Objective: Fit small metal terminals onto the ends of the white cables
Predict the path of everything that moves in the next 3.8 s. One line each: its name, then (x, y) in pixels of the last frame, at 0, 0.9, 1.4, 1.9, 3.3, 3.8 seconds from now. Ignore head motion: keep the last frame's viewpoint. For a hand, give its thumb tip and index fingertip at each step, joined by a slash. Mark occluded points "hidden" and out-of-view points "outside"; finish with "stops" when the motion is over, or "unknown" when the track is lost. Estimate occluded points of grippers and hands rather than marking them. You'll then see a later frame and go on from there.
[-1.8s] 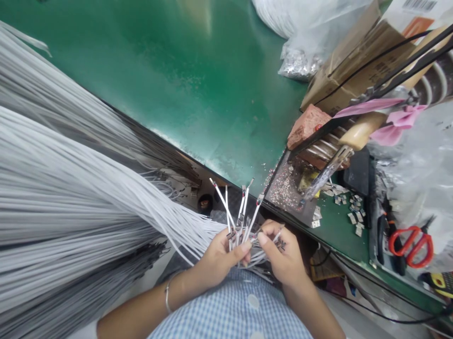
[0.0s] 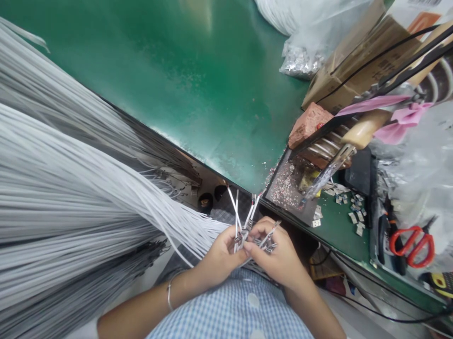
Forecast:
left hand: (255, 248)/(252, 238) (248, 246)/(245, 245) (250, 248)/(250, 243) (252, 245)/(253, 240) (255, 251)/(258, 249) (249, 241)/(250, 244)
right hand: (250, 243)/(251, 241) (260, 233)/(259, 238) (259, 232)/(256, 244) (261, 234)/(254, 243) (265, 233)/(262, 239) (269, 240)/(264, 243)

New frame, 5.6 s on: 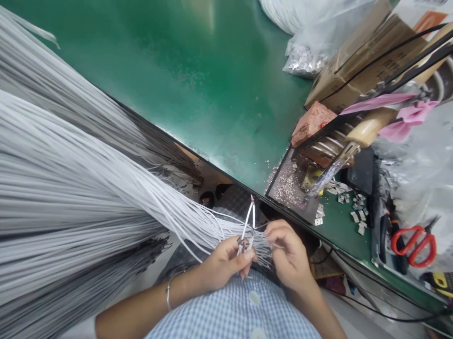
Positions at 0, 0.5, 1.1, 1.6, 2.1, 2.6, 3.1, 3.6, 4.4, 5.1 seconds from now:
bunch of white cables with metal terminals: (245, 242) (253, 254) (258, 262) (253, 249) (257, 249) (255, 245) (256, 247) (255, 250) stops
left hand: (254, 254)/(253, 263) (261, 266)/(254, 279) (263, 280)/(265, 283) (253, 253)/(257, 250) (261, 256)/(253, 270) (258, 245)/(259, 248) (257, 249)/(257, 249) (258, 261)/(258, 231) (265, 256)/(261, 263) (261, 257)/(255, 262)
right hand: (274, 246)/(267, 245) (269, 231)/(263, 240) (268, 232)/(265, 240) (273, 236)/(271, 247) (267, 236)/(262, 243) (263, 243)/(266, 248) (262, 240)/(266, 248) (253, 249)/(250, 252) (256, 247)/(250, 240) (262, 248)/(262, 250)

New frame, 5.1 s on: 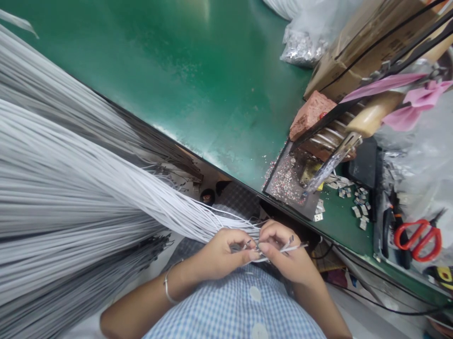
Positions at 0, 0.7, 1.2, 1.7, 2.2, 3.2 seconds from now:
bunch of white cables with metal terminals: (256, 249) (258, 250) (261, 251) (280, 253) (294, 228) (302, 210)
single white cable with metal terminal: hidden hidden (250, 247) (247, 235) (268, 216) (274, 201)
left hand: (259, 254)/(254, 259) (260, 254)/(258, 259) (258, 250)/(260, 253) (259, 239)/(263, 242) (275, 219)/(280, 219) (286, 203)/(292, 205)
right hand: (260, 245)/(261, 247) (262, 245)/(261, 245) (266, 247)/(265, 243) (342, 300)/(310, 258) (310, 232)/(307, 235) (304, 212)/(301, 210)

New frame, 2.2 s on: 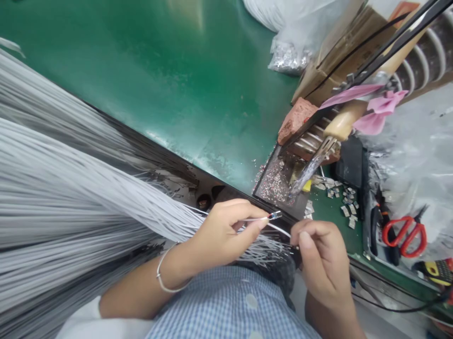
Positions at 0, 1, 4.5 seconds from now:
bunch of white cables with metal terminals: (280, 231) (285, 213) (277, 246)
single white cable with metal terminal: (258, 219) (262, 204) hidden
left hand: (264, 222)/(269, 223) (273, 206)/(279, 208) (155, 225)/(210, 207)
right hand: (299, 234)/(295, 237) (291, 214)/(287, 212) (350, 238)/(359, 243)

